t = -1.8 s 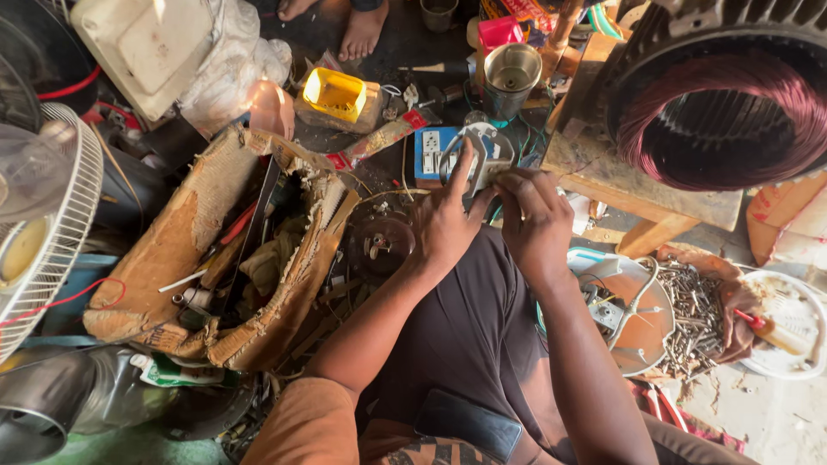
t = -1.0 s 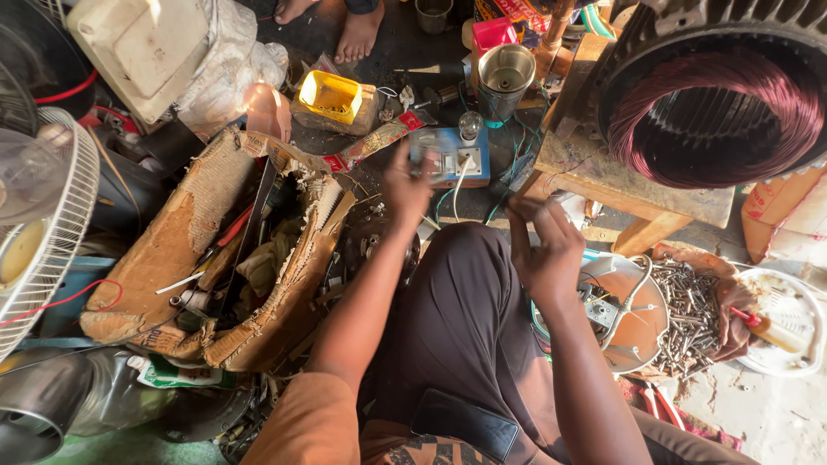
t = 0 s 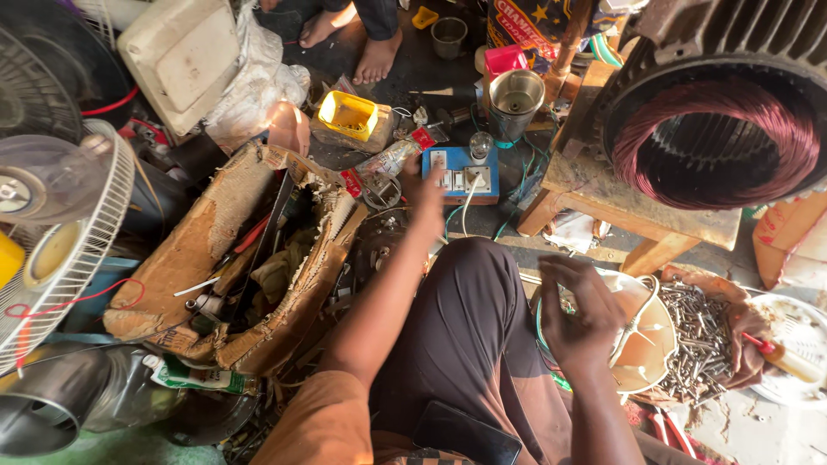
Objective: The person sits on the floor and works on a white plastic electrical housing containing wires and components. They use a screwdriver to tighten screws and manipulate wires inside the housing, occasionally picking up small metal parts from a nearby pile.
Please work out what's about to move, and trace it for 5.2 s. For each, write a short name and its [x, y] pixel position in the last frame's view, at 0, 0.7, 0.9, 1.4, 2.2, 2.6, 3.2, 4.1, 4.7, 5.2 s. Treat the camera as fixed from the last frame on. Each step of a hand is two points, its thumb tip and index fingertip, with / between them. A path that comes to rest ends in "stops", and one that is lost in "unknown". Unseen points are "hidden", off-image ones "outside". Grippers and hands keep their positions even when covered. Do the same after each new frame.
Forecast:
white plastic housing with wires: [623, 331] [623, 331] [623, 331] [612, 360] [608, 358] [611, 356] [615, 354] [596, 324] [618, 331] [633, 337]
left hand: [441, 159]/[416, 154] [669, 321]/[673, 310] [690, 334]/[697, 323] [676, 306]/[672, 301] [665, 302]/[656, 301] [661, 298]/[652, 300] [656, 319]/[648, 305] [607, 273]/[596, 264] [642, 259]/[638, 256] [663, 281]/[662, 276]
right hand: [547, 271]/[548, 268] [799, 412]/[800, 403] [733, 381]/[737, 374] [632, 390]/[683, 359] [703, 380]/[721, 387] [690, 359]/[705, 343] [683, 419]/[660, 375] [700, 435]/[700, 413] [686, 400]/[701, 395] [680, 377]/[701, 394]

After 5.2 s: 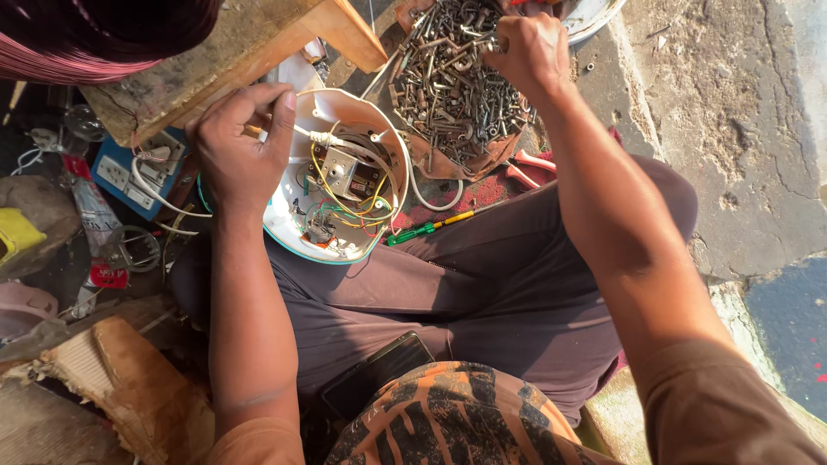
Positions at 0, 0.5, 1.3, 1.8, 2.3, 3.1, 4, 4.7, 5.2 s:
white plastic housing with wires: [336, 177] [330, 186] [313, 197] [310, 197] [307, 197] [298, 198] [72, 402] stops
left hand: [286, 96]/[282, 90] [278, 83]/[272, 75] [267, 81]/[261, 80] [262, 83]/[257, 79] [263, 86]/[258, 80] [266, 87]/[263, 84] outside/[2, 210] outside [53, 289]/outside
right hand: [485, 62]/[511, 53] [472, 114]/[502, 78] [486, 109]/[516, 75] [502, 63]/[522, 49] [524, 52]/[511, 49] [532, 71]/[491, 45] [451, 65]/[453, 50] [467, 78]/[461, 72] [472, 75]/[467, 71]

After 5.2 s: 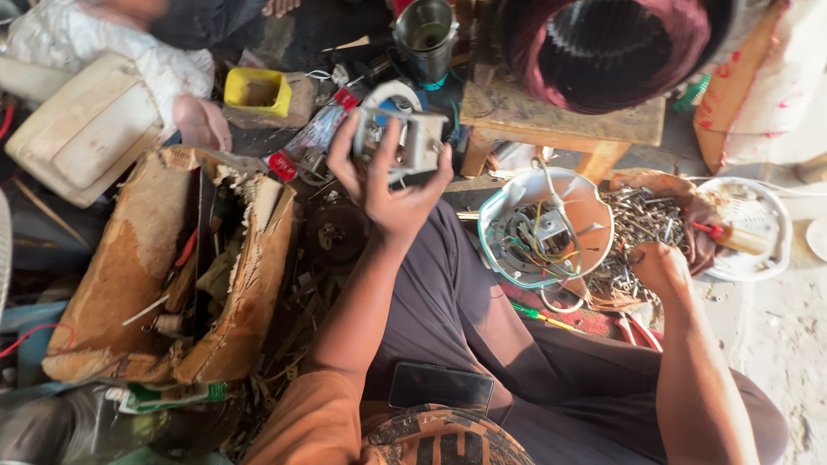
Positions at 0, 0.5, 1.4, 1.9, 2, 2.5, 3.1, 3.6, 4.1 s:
silver metal motor bracket with ring: [398, 134] [583, 192] [611, 199] [603, 209] [602, 210] [599, 202] [613, 219] [616, 229] [625, 230]
red-handled pliers: [637, 328] [637, 328] [637, 328] [631, 313] [655, 314] [826, 343] [663, 284] [659, 287] [659, 292]
left hand: [438, 150]/[394, 120] [565, 227]/[581, 199] [598, 230]/[598, 188] [582, 220]/[579, 160] [584, 217]/[583, 161] [572, 219]/[582, 159] [605, 251]/[620, 217] [600, 261]/[633, 227] [597, 279]/[631, 202]
right hand: [632, 262]/[629, 257] [656, 238]/[660, 240] [619, 345]/[639, 330] [628, 328]/[650, 330] [643, 315]/[673, 324] [792, 362]/[790, 355] [640, 329]/[649, 307] [635, 334]/[641, 315] [634, 328]/[640, 326]

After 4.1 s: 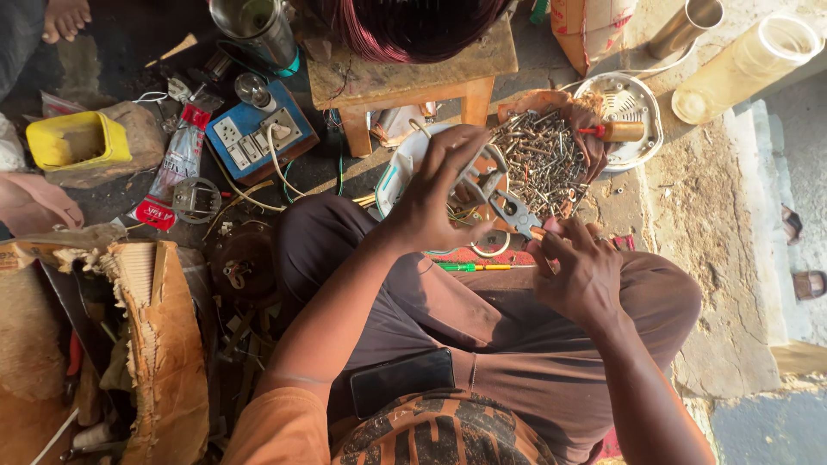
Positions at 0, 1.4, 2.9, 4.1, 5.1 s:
silver metal motor bracket with ring: [476, 178] [457, 192] [456, 201] [469, 193] [472, 182]
red-handled pliers: [529, 225] [514, 238] [490, 240] [512, 249] hidden
left hand: [485, 222]/[482, 140] [425, 155]/[461, 144] [429, 210]/[448, 161] [437, 171]/[463, 157] [467, 170]/[475, 138]
right hand: [536, 250]/[540, 246] [510, 250]/[526, 224] [476, 251]/[486, 230] [513, 248]/[516, 248] [517, 204]/[517, 201]

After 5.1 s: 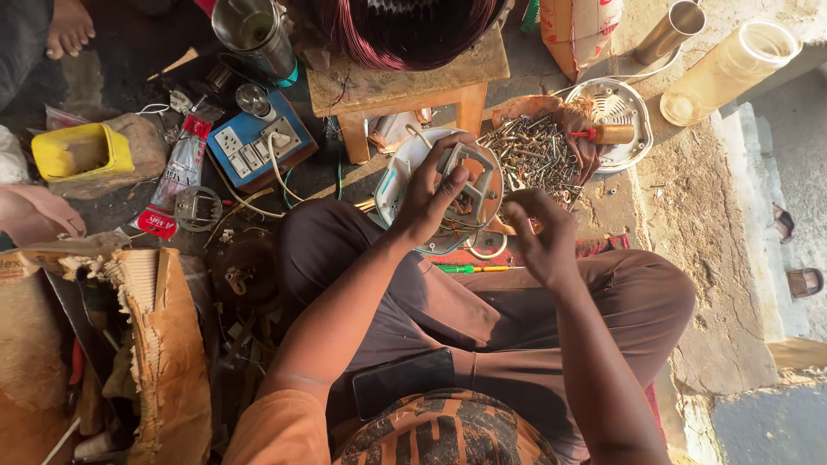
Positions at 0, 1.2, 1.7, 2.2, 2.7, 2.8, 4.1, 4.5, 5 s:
silver metal motor bracket with ring: [468, 183] [462, 177] [462, 174] [455, 173] [454, 172] [455, 173] [90, 241] [103, 224] hidden
left hand: [462, 172]/[469, 141] [464, 173]/[466, 140] [465, 173]/[468, 139] [459, 166]/[462, 132] [458, 166]/[462, 134] [460, 167]/[463, 135] [35, 279]/[63, 220] [58, 263]/[61, 213] [176, 184]/[198, 150]
right hand: [512, 204]/[512, 202] [492, 200]/[492, 200] [496, 197]/[496, 199] [492, 193]/[496, 189] [489, 196]/[491, 190] [491, 192]/[492, 190] [435, 179]/[437, 177] [427, 176]/[430, 174] [426, 174]/[429, 176]

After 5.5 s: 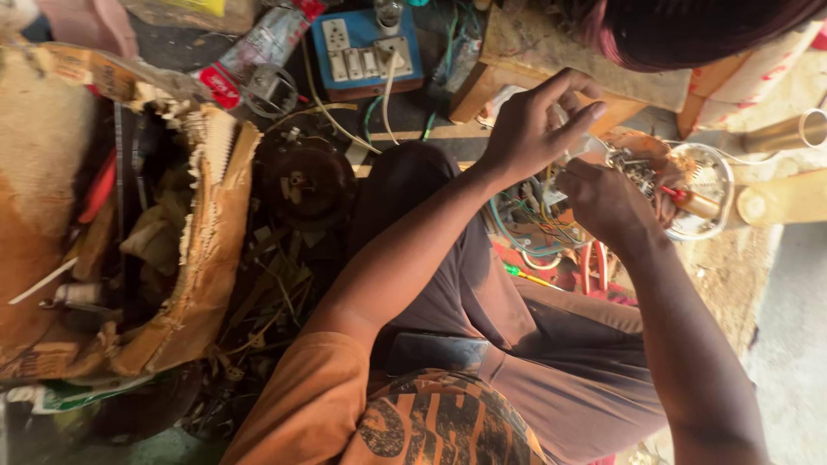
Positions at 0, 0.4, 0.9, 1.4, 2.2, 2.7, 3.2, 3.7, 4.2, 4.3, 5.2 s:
green-handled screwdriver: [523, 275] [523, 275] [523, 275] [523, 275] [523, 275] [523, 275] [523, 275] [521, 281] [529, 277] [530, 274] [706, 195]
left hand: [597, 115]/[591, 99] [595, 117]/[587, 101] [596, 123]/[588, 106] [596, 118]/[587, 100] [596, 116]/[587, 99] [601, 121]/[591, 104] [584, 168]/[596, 150] [569, 200]/[586, 192] [570, 211]/[587, 198] [573, 208]/[587, 197] [574, 208]/[581, 200]
right hand: [573, 192]/[569, 189] [575, 193]/[572, 194] [566, 187]/[568, 185] [565, 188]/[573, 189] [561, 177]/[576, 188] [563, 190]/[578, 192] [601, 194]/[610, 207] [529, 280]/[531, 273] [524, 279]/[523, 262] [526, 280]/[531, 268] [665, 195]/[787, 184]

